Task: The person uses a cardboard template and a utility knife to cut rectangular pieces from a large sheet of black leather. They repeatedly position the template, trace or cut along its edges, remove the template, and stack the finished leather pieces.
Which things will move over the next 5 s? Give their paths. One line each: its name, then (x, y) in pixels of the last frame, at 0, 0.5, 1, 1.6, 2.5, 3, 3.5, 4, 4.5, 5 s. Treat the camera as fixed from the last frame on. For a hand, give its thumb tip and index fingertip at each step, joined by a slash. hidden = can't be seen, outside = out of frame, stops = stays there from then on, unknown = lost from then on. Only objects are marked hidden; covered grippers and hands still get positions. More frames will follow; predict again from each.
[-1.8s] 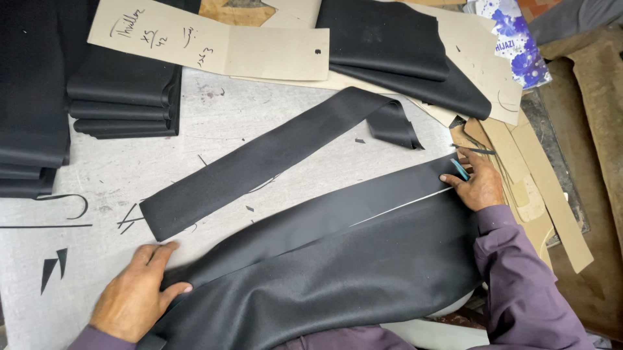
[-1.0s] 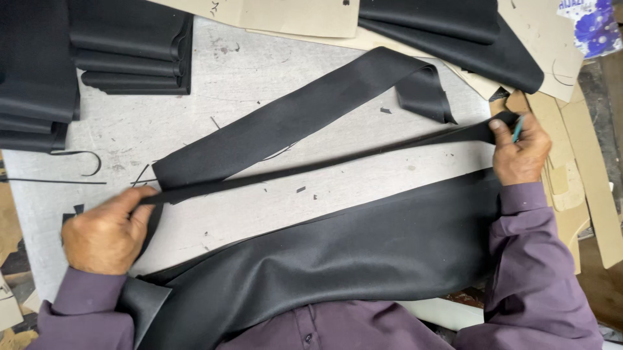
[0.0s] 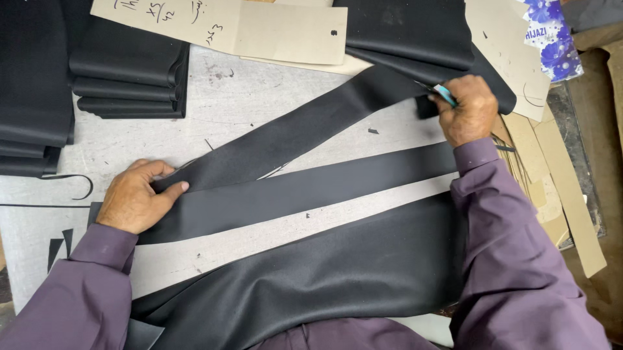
teal utility knife: (444, 94) (462, 170) (454, 167) (437, 170) (405, 178) (305, 161) (178, 139) (10, 110) outside outside
long black leather strip: (302, 192) (302, 192) (304, 205) (332, 189) (310, 216) (146, 23) (58, 30) outside stops
long black leather strip: (307, 124) (286, 173) (300, 191) (323, 181) (308, 199) (139, 22) (50, 27) outside stops
left hand: (179, 187)/(168, 182) (101, 198)/(95, 192) (130, 220)/(112, 211) (167, 218)/(140, 206) (174, 213)/(162, 201) (181, 209)/(172, 203) (183, 210)/(176, 204) (184, 212)/(177, 206) (182, 211)/(177, 205) (178, 212)/(171, 206)
right hand: (433, 96)/(439, 91) (470, 151)/(470, 158) (454, 172)/(452, 163) (438, 153)/(451, 144) (375, 192)/(372, 178) (152, 74)/(138, 50) unknown

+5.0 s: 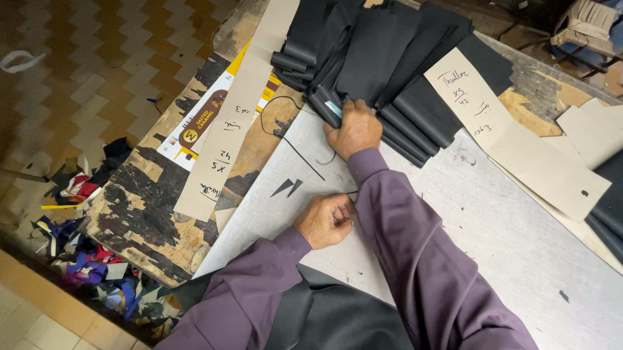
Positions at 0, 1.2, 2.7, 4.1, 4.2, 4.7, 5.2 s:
teal utility knife: (334, 109) (503, 237) stops
large black leather sheet: (336, 316) outside (410, 295) outside outside outside outside
left hand: (350, 221)/(350, 213) (268, 264)/(270, 245) (266, 241)/(262, 212) (543, 275)/(545, 257) (548, 277)/(551, 264) outside (296, 262)/(290, 262)
right hand: (318, 118)/(340, 97) outside unknown

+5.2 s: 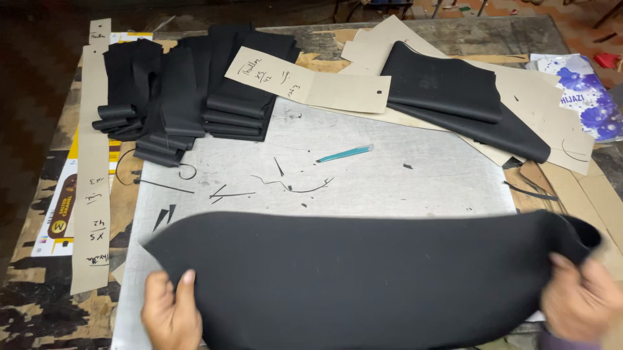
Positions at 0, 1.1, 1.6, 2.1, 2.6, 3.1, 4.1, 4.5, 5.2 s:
rectangular cardboard template: (307, 85) (307, 85) (311, 90) (361, 241) (350, 224) (344, 230) (349, 223) (324, 219) (305, 223)
large black leather sheet: (370, 277) (330, 260) (327, 260) (341, 297) (340, 281) (327, 287) (332, 266) stops
left hand: (198, 268)/(192, 271) (226, 209)/(224, 196) (224, 201)/(224, 196) (223, 196)/(219, 195) (226, 197)/(224, 189) (226, 196)/(224, 190) (232, 211)/(223, 194) (246, 266)/(229, 236) (228, 264)/(221, 247)
right hand: (551, 246)/(551, 252) (400, 126)/(415, 114) (393, 125)/(388, 116) (458, 232)/(462, 214) (443, 226)/(444, 214) (468, 228)/(472, 215) (410, 255)/(425, 223) (386, 250)/(403, 220) (386, 251)/(403, 222)

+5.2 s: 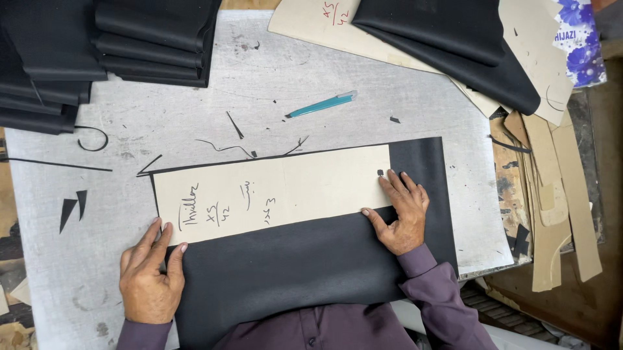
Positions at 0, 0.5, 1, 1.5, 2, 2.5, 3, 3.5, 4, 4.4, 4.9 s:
teal utility knife: (320, 105) (320, 105) (319, 82) (217, 240) (249, 235) (399, 209) (413, 194) (388, 156) (395, 230) (432, 186) (387, 157)
rectangular cardboard template: (275, 192) (286, 190) (286, 190) (286, 190) (286, 190) (286, 190) (286, 190) (286, 190) (286, 190) (286, 190) (291, 198)
left hand: (182, 246)/(168, 227) (179, 237)/(188, 219) (189, 201)/(234, 183) (205, 193)/(251, 173) (207, 191)/(240, 179) (162, 213)/(222, 185) (291, 206)/(302, 173) (346, 183)/(371, 157) (341, 188)/(369, 156) (206, 202)/(191, 147) (184, 222)/(166, 176)
right hand: (363, 211)/(382, 180) (375, 184)/(384, 163) (335, 94)/(327, 91) (211, 245)/(186, 239) (245, 250)/(221, 232) (390, 215)/(370, 206) (412, 201)/(412, 190) (382, 161)/(385, 142) (391, 231)/(392, 212) (409, 197)/(408, 174) (375, 176)/(376, 151)

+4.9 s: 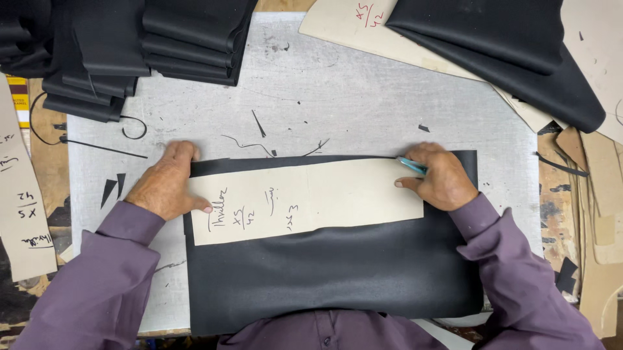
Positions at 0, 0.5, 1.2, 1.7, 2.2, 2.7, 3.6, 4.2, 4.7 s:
teal utility knife: (413, 166) (484, 76) (475, 216) (557, 212) (478, 119) (501, 86) (426, 237) (436, 218) (437, 217)
rectangular cardboard template: (308, 198) (336, 91) (333, 101) (333, 101) (333, 101) (349, 95) (312, 217) (324, 212) (327, 205)
large black leather sheet: (336, 262) (336, 262) (339, 264) (360, 267) (338, 241) (343, 268) stops
rectangular black leather piece: (302, 161) (320, 127) (329, 93) stops
left hand: (208, 210)/(197, 166) (218, 95)/(198, 77) (218, 257)/(208, 240) (204, 209)/(197, 203) (220, 182)/(211, 166) (217, 179)/(210, 168) (217, 258)/(219, 196) (219, 246)/(216, 210) (218, 241)/(214, 209)
right hand: (398, 184)/(403, 159) (444, 88)/(463, 63) (464, 208)/(479, 211) (548, 196)/(546, 207) (454, 123)/(487, 105) (460, 81)/(464, 68) (411, 225)/(422, 211) (425, 211)/(432, 195) (418, 212)/(432, 198)

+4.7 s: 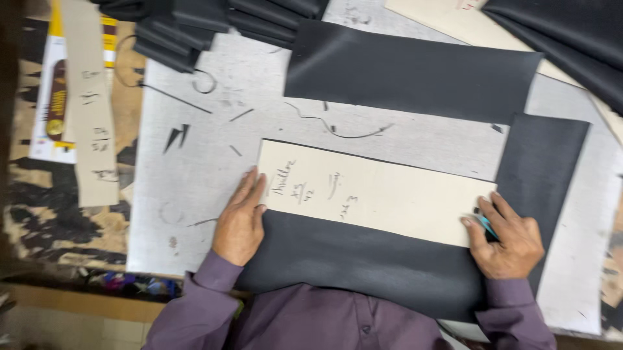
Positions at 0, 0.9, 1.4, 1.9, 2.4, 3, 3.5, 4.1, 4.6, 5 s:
teal utility knife: (486, 226) (481, 224) (312, 224) (306, 221) (486, 259) (494, 215) (481, 203) (459, 280) (551, 200) (458, 182)
rectangular cardboard template: (375, 192) (371, 193) (371, 193) (371, 193) (371, 193) (371, 193) (371, 193) (371, 193) (365, 215) (354, 217)
left hand: (260, 207)/(262, 175) (258, 193)/(285, 180) (312, 167)/(347, 172) (306, 166)/(345, 173) (264, 168)/(318, 175) (432, 242)/(469, 191) (426, 241)/(459, 189) (414, 242)/(448, 179) (362, 212)/(381, 190) (359, 196)/(371, 195)
right hand: (466, 216)/(484, 204) (463, 218)/(480, 200) (308, 229)/(289, 215) (292, 227)/(285, 209) (473, 264)/(456, 242) (489, 228)/(498, 208) (477, 205)/(487, 187) (456, 275)/(464, 255) (507, 200)/(516, 179) (448, 197)/(457, 179)

